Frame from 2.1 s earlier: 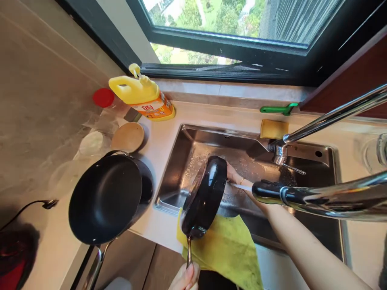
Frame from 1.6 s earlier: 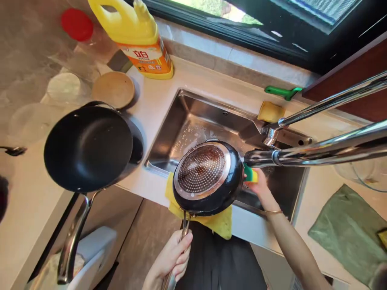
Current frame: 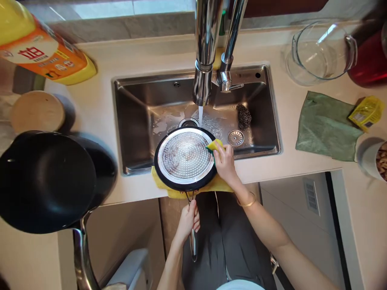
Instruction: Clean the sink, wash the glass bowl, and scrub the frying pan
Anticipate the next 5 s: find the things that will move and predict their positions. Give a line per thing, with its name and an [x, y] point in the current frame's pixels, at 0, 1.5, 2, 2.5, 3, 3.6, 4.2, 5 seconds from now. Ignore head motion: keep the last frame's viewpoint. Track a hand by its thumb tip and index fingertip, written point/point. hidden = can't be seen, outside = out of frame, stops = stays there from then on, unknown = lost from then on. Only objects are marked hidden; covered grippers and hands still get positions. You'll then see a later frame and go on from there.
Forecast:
black frying pan with dotted steel base: [186, 158] [193, 160] [198, 163] [198, 164] [199, 163] [200, 163] [198, 160] [200, 157]
yellow and green sponge: [215, 146] [200, 131] [201, 134] [199, 131] [196, 130] [182, 124] [180, 140] [168, 160]
left hand: [195, 199]/[194, 213] [194, 199]/[194, 211] [193, 202]/[194, 204] stops
right hand: [215, 148]/[213, 139] [205, 134]/[201, 132] [202, 141]/[200, 134] [200, 135]/[199, 133] [198, 133]/[199, 133] [184, 128]/[184, 127] [182, 147]/[182, 146] [168, 161]/[171, 160]

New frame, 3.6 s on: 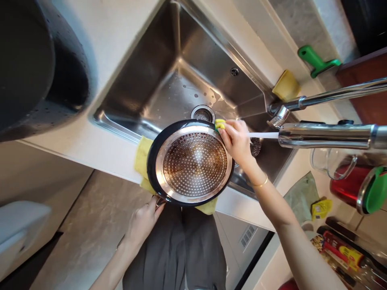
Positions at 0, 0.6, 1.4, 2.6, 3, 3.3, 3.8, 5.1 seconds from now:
black frying pan with dotted steel base: [192, 164] [194, 161] [199, 161] stops
yellow and green sponge: [220, 126] [206, 141] [178, 154] [244, 126] [238, 123] [214, 145] [213, 156] [183, 143]
left hand: [159, 204]/[159, 200] [164, 205]/[162, 202] stops
right hand: [220, 132]/[217, 129] [204, 151]/[202, 148] [179, 156]/[180, 154] [257, 113]/[244, 117] [236, 109]/[233, 115] [207, 151]/[207, 138] [210, 160]/[217, 144] [181, 153]/[176, 151]

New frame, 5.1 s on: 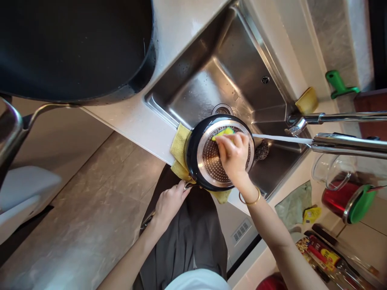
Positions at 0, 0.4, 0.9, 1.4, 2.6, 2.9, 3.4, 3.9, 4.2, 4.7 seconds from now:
yellow and green sponge: [224, 135] [220, 134] [230, 148] [231, 135] [210, 155] [207, 152] [208, 138] [210, 122] [214, 128] [211, 141]
right hand: [221, 143]/[215, 141] [217, 145]/[211, 143] [222, 151]/[217, 150] [226, 146]/[222, 145] [205, 154]/[202, 154] [203, 152]/[199, 152] [205, 144]/[202, 144] [205, 138]/[202, 138] [209, 145]/[205, 143] [207, 143]/[203, 141]

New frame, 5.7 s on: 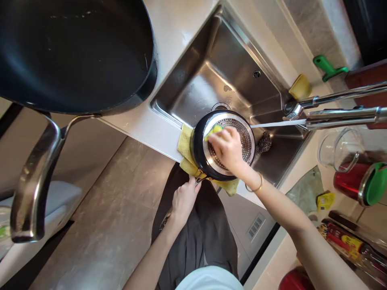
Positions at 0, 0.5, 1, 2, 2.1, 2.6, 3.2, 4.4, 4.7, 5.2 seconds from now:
yellow and green sponge: [214, 132] [264, 131] [269, 121] [249, 136] [235, 131] [216, 132] [214, 124] [214, 153] [236, 172] [255, 146]
right hand: [215, 137]/[211, 137] [274, 116]/[263, 120] [280, 110]/[267, 108] [243, 127]/[241, 126] [228, 134]/[228, 132] [211, 130]/[208, 130] [209, 129]/[208, 131] [210, 153]/[206, 152] [233, 176]/[230, 174] [251, 146]/[250, 145]

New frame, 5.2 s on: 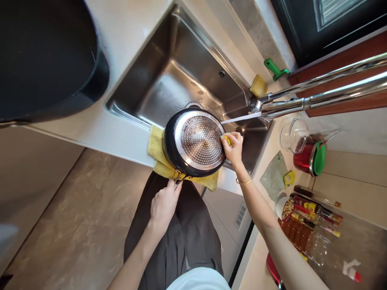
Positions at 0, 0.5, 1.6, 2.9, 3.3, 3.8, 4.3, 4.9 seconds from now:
yellow and green sponge: [227, 140] [230, 158] [212, 166] [236, 126] [233, 114] [229, 136] [224, 141] [230, 152]
right hand: [223, 140]/[223, 140] [225, 158]/[224, 158] [209, 171]/[206, 169] [240, 111]/[235, 117] [237, 105]/[230, 104] [231, 146]/[238, 146] [218, 147]/[219, 139] [226, 160]/[223, 159]

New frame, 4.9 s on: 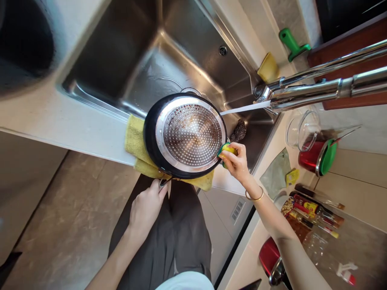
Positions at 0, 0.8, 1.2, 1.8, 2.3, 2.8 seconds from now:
yellow and green sponge: [227, 151] [228, 151] [223, 165] [226, 162] [229, 158] [239, 110]
right hand: [222, 160]/[218, 158] [222, 156]/[220, 154] [219, 162]/[216, 159] [221, 159]/[217, 156] [222, 157]/[219, 154] [245, 93]/[235, 99]

